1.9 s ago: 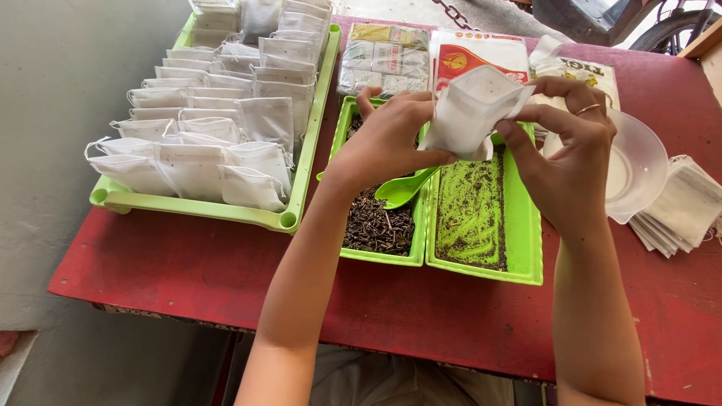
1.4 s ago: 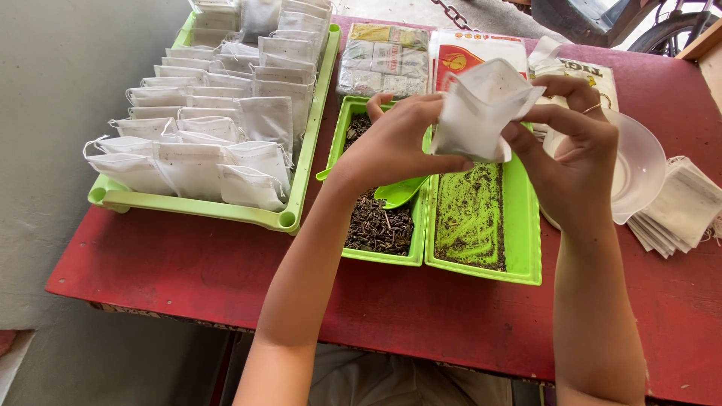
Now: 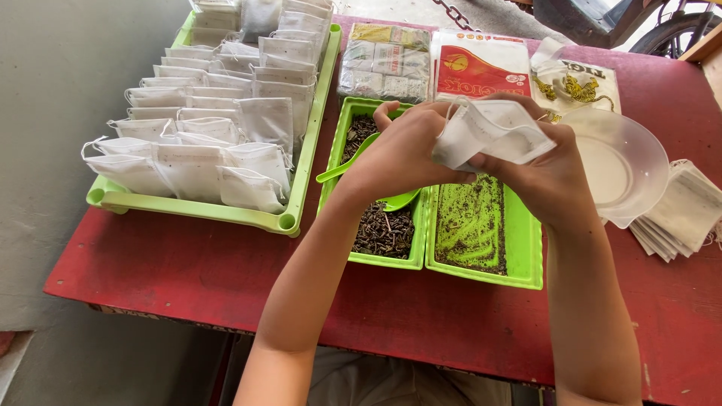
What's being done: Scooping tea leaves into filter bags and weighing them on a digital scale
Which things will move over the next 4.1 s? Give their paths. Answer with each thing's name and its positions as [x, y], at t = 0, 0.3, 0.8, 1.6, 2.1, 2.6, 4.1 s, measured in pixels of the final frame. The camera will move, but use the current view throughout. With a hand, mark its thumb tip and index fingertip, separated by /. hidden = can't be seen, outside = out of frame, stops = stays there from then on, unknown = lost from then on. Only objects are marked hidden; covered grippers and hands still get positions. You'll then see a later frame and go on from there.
white drawstring filter bag: [487, 133] [477, 120] [483, 118] [484, 121] [493, 113] [591, 113] [611, 137]
left hand: [479, 181]/[453, 168] [476, 177]/[459, 151] [491, 151]/[476, 148] [477, 139]/[459, 139] [468, 113]/[460, 113] [553, 96]/[542, 107] [565, 101]/[557, 90]
right hand: [470, 159]/[475, 129] [468, 147]/[477, 142] [502, 133]/[493, 123] [500, 134]/[499, 122] [519, 123]/[532, 113] [630, 119]/[638, 114] [680, 161]/[676, 159]

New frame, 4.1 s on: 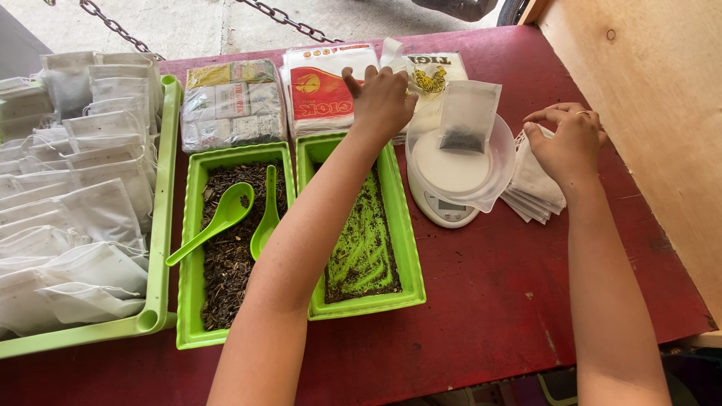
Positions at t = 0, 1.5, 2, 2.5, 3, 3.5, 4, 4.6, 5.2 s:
white drawstring filter bag: [468, 117] [408, 83] [161, 72] [28, 77] [60, 97] stops
left hand: [415, 97]/[406, 87] [371, 73]/[370, 74] [117, 55]/[116, 49] outside [11, 93]/outside [49, 80]/[24, 56] [352, 67]/[347, 63] [521, 164]/[530, 173] [516, 172]/[514, 171]
right hand: [528, 126]/[525, 124] [442, 70]/[446, 66] [181, 53]/[186, 47] [54, 69]/[61, 66] [78, 74]/[77, 66] [150, 80]/[141, 66] [394, 69]/[385, 56] [568, 143]/[566, 135] [555, 161]/[560, 144]

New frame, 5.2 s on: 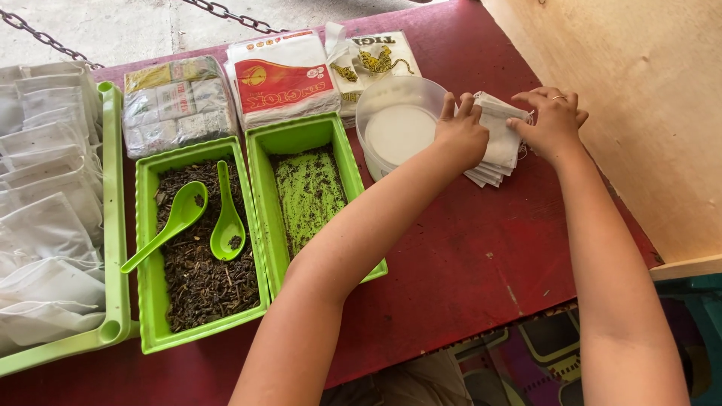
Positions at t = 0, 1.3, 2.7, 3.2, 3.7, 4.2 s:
white drawstring filter bag: [500, 130] [404, 90] [18, 280] outside [13, 286] [20, 264]
left hand: [475, 138]/[475, 139] [429, 65]/[413, 14] [226, 189]/[166, 177] [229, 184]/[205, 174] [208, 180]/[201, 193] [182, 177]/[172, 193]
right hand: [511, 124]/[514, 107] [464, 51]/[468, 44] [237, 170]/[259, 156] [220, 182]/[244, 170] [227, 184]/[215, 163] [242, 163]/[247, 151]

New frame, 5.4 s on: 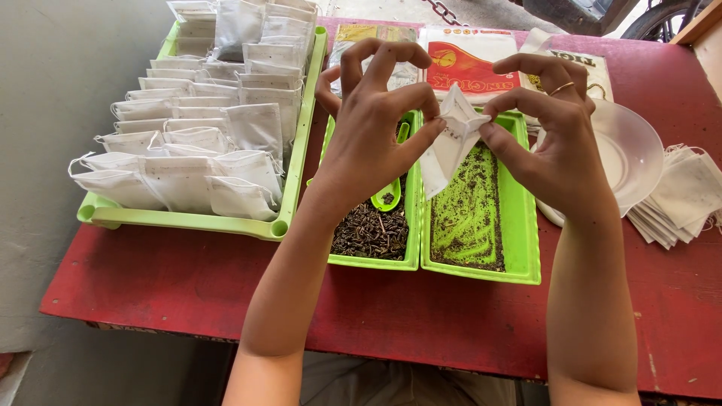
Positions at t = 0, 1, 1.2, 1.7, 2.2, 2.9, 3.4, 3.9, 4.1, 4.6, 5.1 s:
white drawstring filter bag: [451, 138] [446, 148] [449, 147] [448, 158] [466, 114] [459, 134] [470, 133] [402, 123] [377, 131] [358, 133] [362, 135]
green plastic spoon: [388, 188] [388, 188] [388, 188] [388, 188] [388, 188] [388, 188] [388, 188] [388, 188] [388, 188] [375, 184] [344, 199]
left hand: [443, 125]/[429, 125] [454, 145]/[451, 121] [450, 136]/[434, 134] [458, 131]/[437, 131] [452, 117]/[441, 115] [475, 171]/[473, 127] [449, 203]/[452, 103] [383, 158]/[379, 123] [357, 161]/[356, 133] [333, 161]/[332, 140] [333, 159]/[335, 140]
right hand: [482, 127]/[485, 119] [467, 132]/[475, 124] [472, 133]/[486, 124] [477, 129]/[481, 122] [474, 134]/[475, 103] [489, 124]/[500, 103] [503, 108]/[514, 89] [455, 153]/[453, 115] [432, 170]/[426, 142] [408, 139]/[410, 127] [401, 179]/[403, 170]

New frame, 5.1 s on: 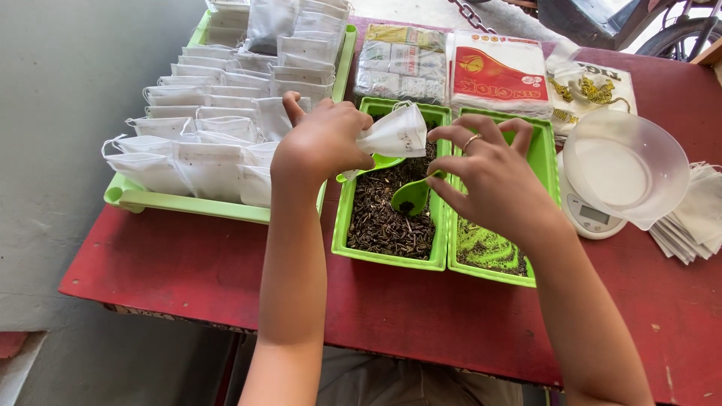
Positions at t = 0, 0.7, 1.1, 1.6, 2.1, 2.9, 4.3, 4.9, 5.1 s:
white drawstring filter bag: [395, 134] [388, 147] [387, 146] [393, 146] [399, 154] [407, 154] [383, 141] [413, 161] [410, 159]
green plastic spoon: [415, 194] [426, 174] [432, 191] [473, 160] [497, 143] [477, 115] [446, 181] [491, 124] [476, 121]
left hand: [365, 157]/[366, 139] [366, 158]/[364, 145] [361, 157]/[362, 144] [364, 162]/[360, 153] [377, 169]/[371, 160] [411, 170]/[392, 168] [376, 158]/[357, 157] [406, 177]/[381, 170] [407, 175]/[388, 171]
right hand: [436, 180]/[438, 172] [425, 184]/[431, 186] [450, 175]/[454, 178] [510, 138]/[511, 134] [542, 122]/[535, 123] [514, 130]/[514, 121] [476, 155]/[483, 161] [544, 115]/[540, 112] [521, 123]/[515, 120]

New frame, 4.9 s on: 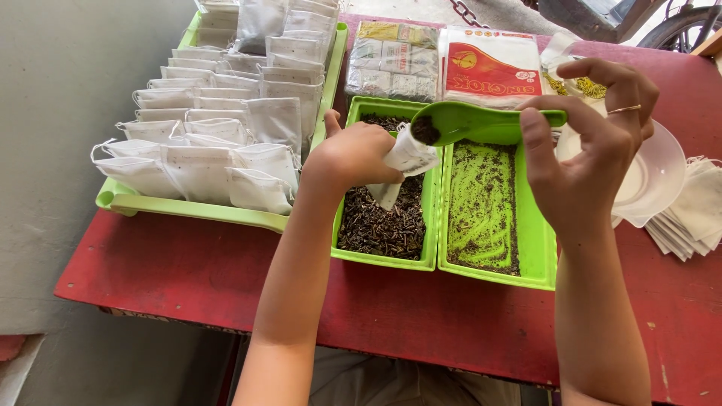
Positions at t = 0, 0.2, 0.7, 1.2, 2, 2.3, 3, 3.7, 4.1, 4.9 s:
white drawstring filter bag: [404, 159] [401, 157] [382, 143] [417, 129] [475, 131] [479, 124] [487, 111] [508, 97] [517, 91] [510, 82]
green plastic spoon: [472, 122] [454, 120] [427, 164] [416, 188] stops
left hand: [397, 175]/[372, 168] [398, 174]/[379, 169] [379, 158]/[353, 158] [414, 149]/[397, 136] [465, 134]/[463, 126] [460, 131]/[454, 127] [473, 156]/[443, 154] [476, 153]/[464, 150] [480, 155]/[472, 140] [484, 151]/[453, 152]
right hand: [529, 111]/[526, 108] [504, 120]/[500, 117] [460, 147]/[472, 147] [461, 160]/[463, 154] [494, 130]/[495, 124] [505, 122]/[512, 122] [510, 131]/[512, 106] [487, 144]/[496, 128] [490, 143]/[494, 126] [471, 158]/[474, 148]

